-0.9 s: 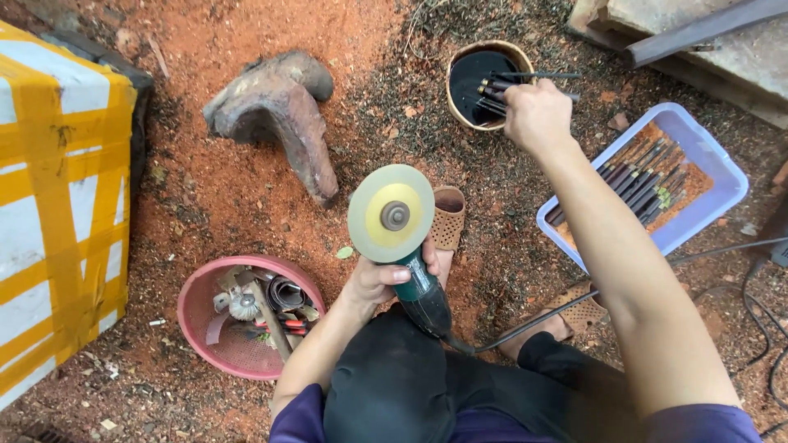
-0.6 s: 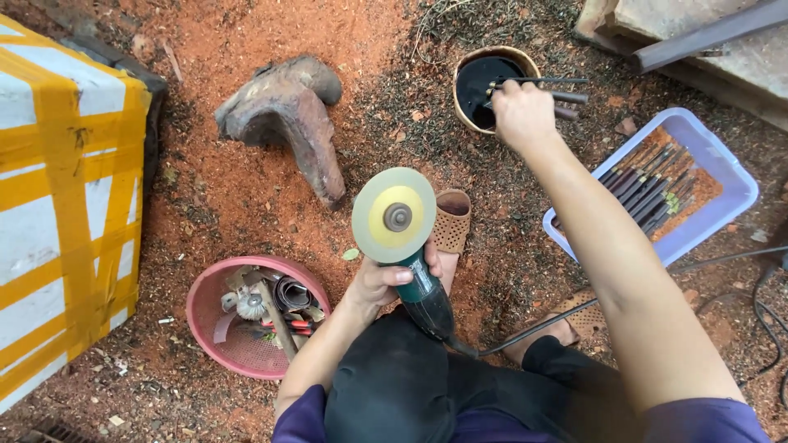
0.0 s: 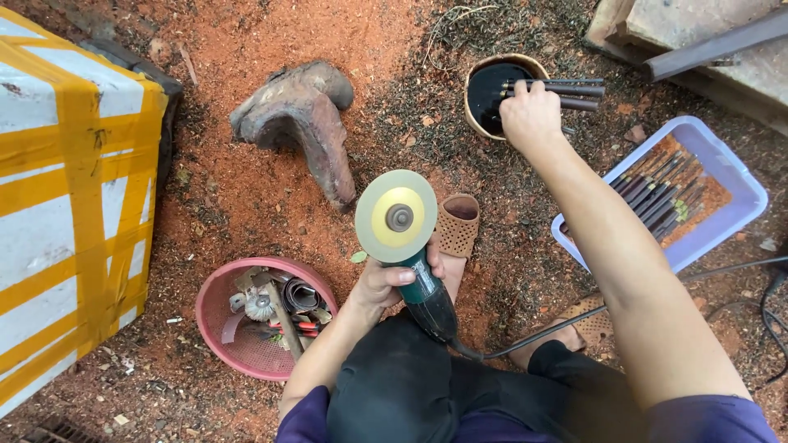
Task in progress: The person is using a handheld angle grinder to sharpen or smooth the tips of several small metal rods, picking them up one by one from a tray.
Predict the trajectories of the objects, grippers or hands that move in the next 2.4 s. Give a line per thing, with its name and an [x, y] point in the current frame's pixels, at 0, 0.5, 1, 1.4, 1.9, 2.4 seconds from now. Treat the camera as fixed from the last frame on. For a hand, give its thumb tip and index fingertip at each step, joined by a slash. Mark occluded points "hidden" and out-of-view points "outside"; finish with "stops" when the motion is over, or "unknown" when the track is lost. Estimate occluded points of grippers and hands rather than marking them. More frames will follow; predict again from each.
green angle grinder with yellow disc: [415, 268] [417, 271] [424, 273] [414, 268] [371, 217] hidden
thin dark metal rod: hidden [549, 145] [502, 121] [509, 126] [519, 133] [531, 141]
left hand: [412, 279]/[431, 236] [417, 282]/[436, 241] [421, 286]/[440, 249] [409, 278]/[424, 238] [359, 209]/[394, 202] unknown
right hand: [512, 112]/[521, 112] [563, 174]/[561, 166] [524, 133]/[524, 133] [509, 107]/[513, 105] [497, 86]/[504, 80] [534, 168]/[537, 156]

